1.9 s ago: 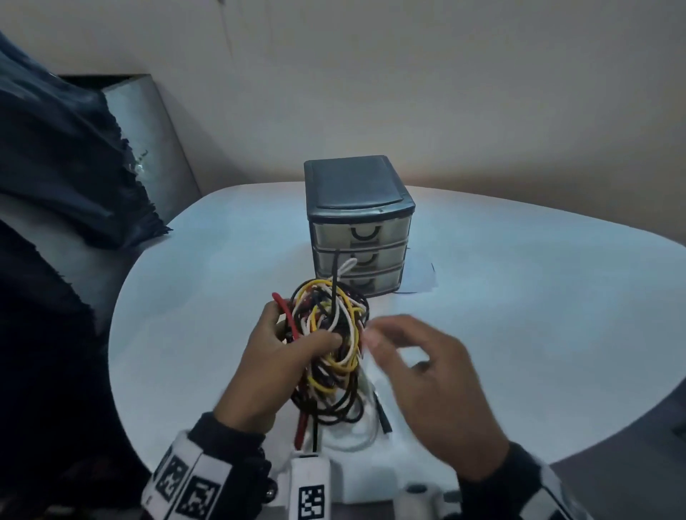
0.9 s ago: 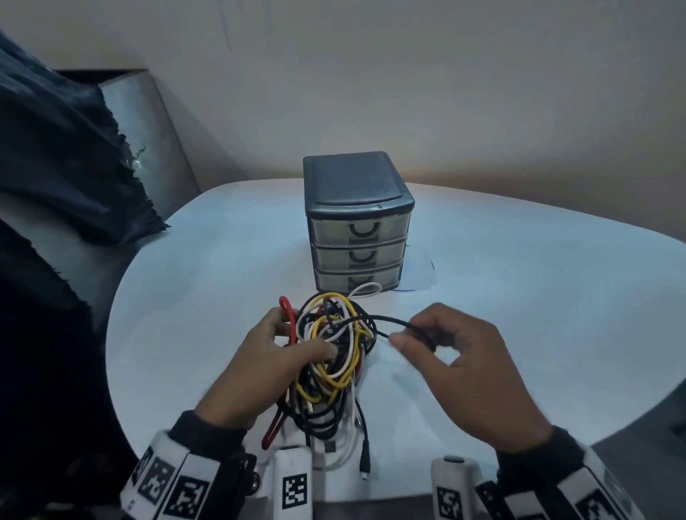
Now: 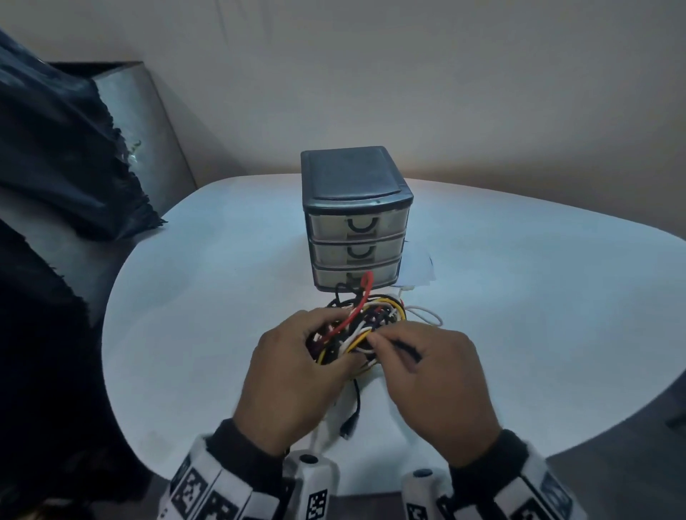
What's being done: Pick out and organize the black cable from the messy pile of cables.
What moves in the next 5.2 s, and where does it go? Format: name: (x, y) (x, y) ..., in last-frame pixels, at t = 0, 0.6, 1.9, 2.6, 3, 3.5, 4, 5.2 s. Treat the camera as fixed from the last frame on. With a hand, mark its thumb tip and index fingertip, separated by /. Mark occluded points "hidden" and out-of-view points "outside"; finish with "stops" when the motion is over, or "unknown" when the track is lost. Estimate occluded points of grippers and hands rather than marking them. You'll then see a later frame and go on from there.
tangled bundle of black, white, yellow and red cables: (359, 330) (354, 329) (318, 316) (325, 319) (334, 320) (330, 313) (338, 320) (337, 326)
left hand: (366, 356)/(359, 315) (355, 343)/(344, 326) (300, 304)/(319, 293) (305, 311)/(324, 298) (316, 316)/(332, 306) (308, 306)/(325, 293) (321, 309)/(336, 300) (331, 317)/(330, 306)
right hand: (370, 338)/(365, 345) (362, 351)/(362, 343) (383, 313)/(372, 309) (380, 320)/(366, 325) (371, 340)/(362, 343) (377, 317)/(369, 318) (399, 309)/(390, 317) (423, 302)/(411, 314)

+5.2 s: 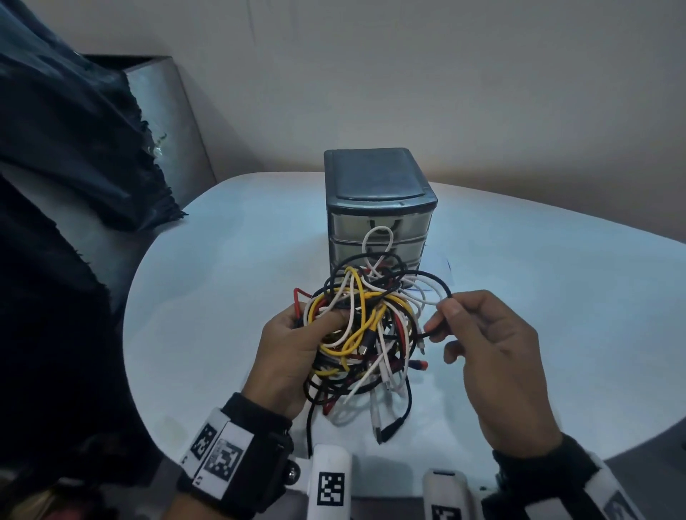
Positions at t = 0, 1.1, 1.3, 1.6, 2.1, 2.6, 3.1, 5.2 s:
tangled bundle of black, white, yellow and red cables: (359, 327) (361, 323) (363, 327) (362, 327) (376, 344) (379, 352) (359, 327) (339, 309)
left hand: (355, 317)/(350, 307) (367, 352)/(378, 324) (364, 350)/(380, 326) (363, 348)/(376, 323) (388, 354)/(378, 323) (389, 354)/(379, 317) (363, 348)/(348, 355) (330, 313)/(350, 310)
right hand: (448, 307)/(435, 319) (403, 328)/(398, 297) (400, 333)/(404, 327) (414, 320)/(406, 330) (408, 328)/(401, 312) (406, 331)/(395, 338) (414, 316)/(408, 307) (437, 313)/(435, 299)

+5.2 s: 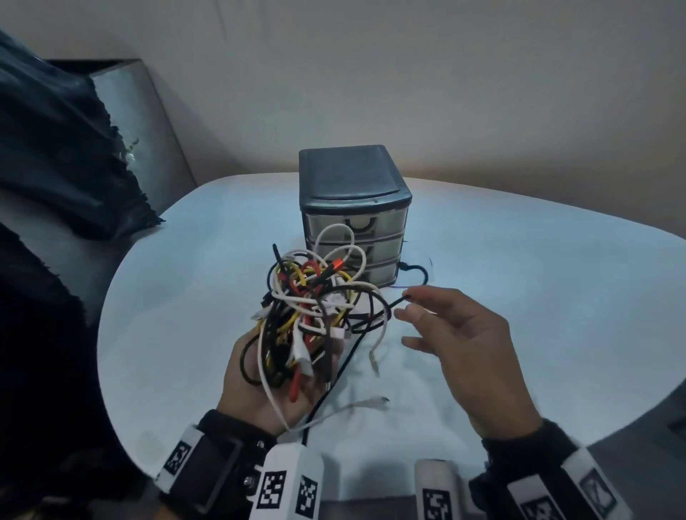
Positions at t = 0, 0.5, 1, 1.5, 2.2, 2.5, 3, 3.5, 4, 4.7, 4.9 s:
tangled bundle of black, white, yellow and red cables: (314, 311) (334, 298) (305, 291) (313, 293) (307, 302) (302, 304) (302, 310) (285, 298) (300, 310) (340, 367) (345, 367)
left hand: (305, 315)/(328, 312) (313, 314)/(354, 308) (283, 299)/(317, 292) (324, 316)/(326, 287) (309, 327)/(299, 291) (303, 329)/(293, 302) (277, 295)/(305, 286) (274, 318)/(290, 272) (291, 355)/(310, 300) (320, 381)/(338, 350) (329, 377)/(345, 353)
right hand: (412, 310)/(409, 296) (332, 374)/(337, 356) (387, 331)/(387, 344) (386, 327)/(374, 310) (427, 311)/(436, 341) (449, 312)/(468, 307) (377, 337)/(367, 346) (372, 345)/(381, 366) (418, 316)/(410, 328) (375, 362)/(383, 366) (400, 348)/(413, 348)

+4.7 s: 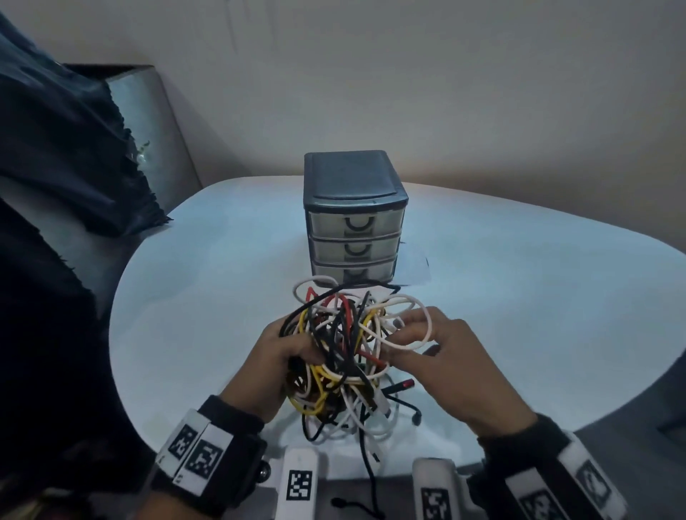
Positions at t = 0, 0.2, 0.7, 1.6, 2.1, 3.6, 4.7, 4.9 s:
tangled bundle of black, white, yellow and red cables: (341, 354) (346, 354) (326, 348) (317, 346) (323, 362) (316, 332) (309, 335) (318, 339)
left hand: (323, 365)/(339, 339) (331, 363)/(345, 342) (312, 352)/(320, 330) (301, 348)/(309, 330) (310, 364)/(328, 339) (299, 343)/(305, 305) (295, 320)/(308, 294) (302, 309)/(321, 293)
right hand: (373, 350)/(381, 354) (396, 337)/(409, 338) (370, 336)/(375, 351) (456, 284)/(451, 303) (467, 286)/(459, 299) (373, 329)/(392, 280) (411, 313)/(396, 310) (392, 323)/(381, 310)

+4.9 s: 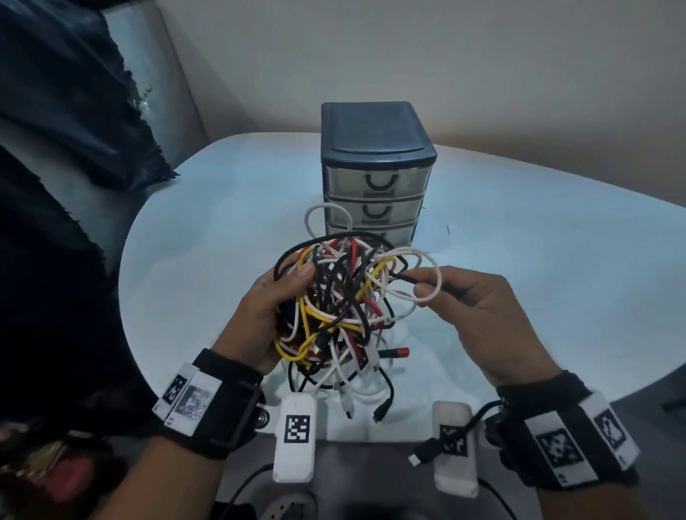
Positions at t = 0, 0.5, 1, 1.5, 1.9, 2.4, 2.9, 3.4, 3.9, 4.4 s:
tangled bundle of black, white, yellow and red cables: (336, 303) (337, 298) (348, 291) (295, 286) (263, 280) (248, 281) (243, 275) (325, 311) (321, 311) (337, 296)
left hand: (322, 270)/(339, 255) (329, 260)/(328, 258) (359, 277)/(338, 270) (298, 248)/(275, 264) (262, 242)/(240, 261) (251, 243)/(229, 258) (241, 237)/(218, 257) (338, 281)/(322, 275) (323, 266)/(318, 284) (313, 294)/(329, 267)
right hand: (415, 290)/(404, 276) (429, 267)/(420, 248) (382, 285)/(381, 289) (468, 256)/(440, 271) (511, 243)/(505, 262) (478, 259)/(466, 271) (514, 242)/(514, 230) (381, 283)/(370, 252) (394, 295)/(381, 292) (421, 277)/(411, 276)

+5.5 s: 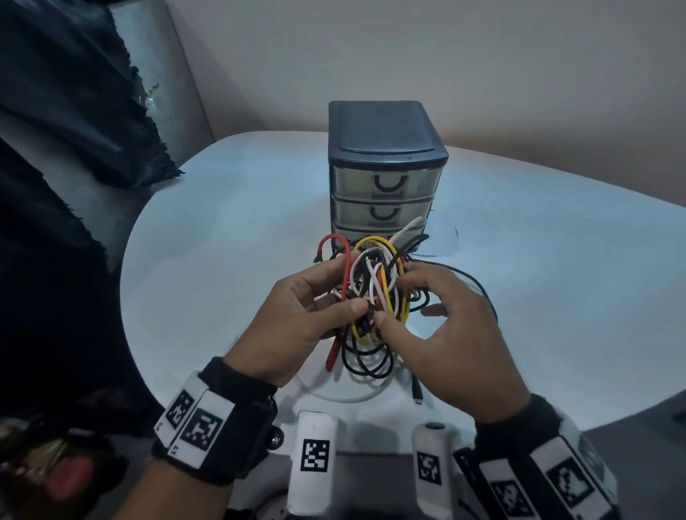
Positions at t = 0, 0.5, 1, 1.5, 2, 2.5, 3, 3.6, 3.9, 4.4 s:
tangled bundle of black, white, yellow and red cables: (371, 295) (374, 295) (376, 273) (385, 279) (375, 293) (352, 267) (342, 265) (319, 265) (342, 267) (327, 276)
left hand: (361, 308)/(365, 257) (361, 316)/(376, 264) (375, 297)/(378, 286) (390, 311)/(377, 305) (404, 337)/(392, 294) (376, 314)/(347, 269) (371, 298)/(351, 265) (346, 281)/(319, 264) (371, 307)/(347, 274) (362, 297)/(326, 290)
right hand: (377, 315)/(393, 287) (407, 297)/(406, 300) (397, 290)/(390, 287) (388, 301)/(395, 306) (403, 293)/(408, 307) (412, 288)/(414, 297) (358, 313)/(353, 286) (430, 292)/(390, 267) (355, 317)/(342, 299) (392, 310)/(371, 280)

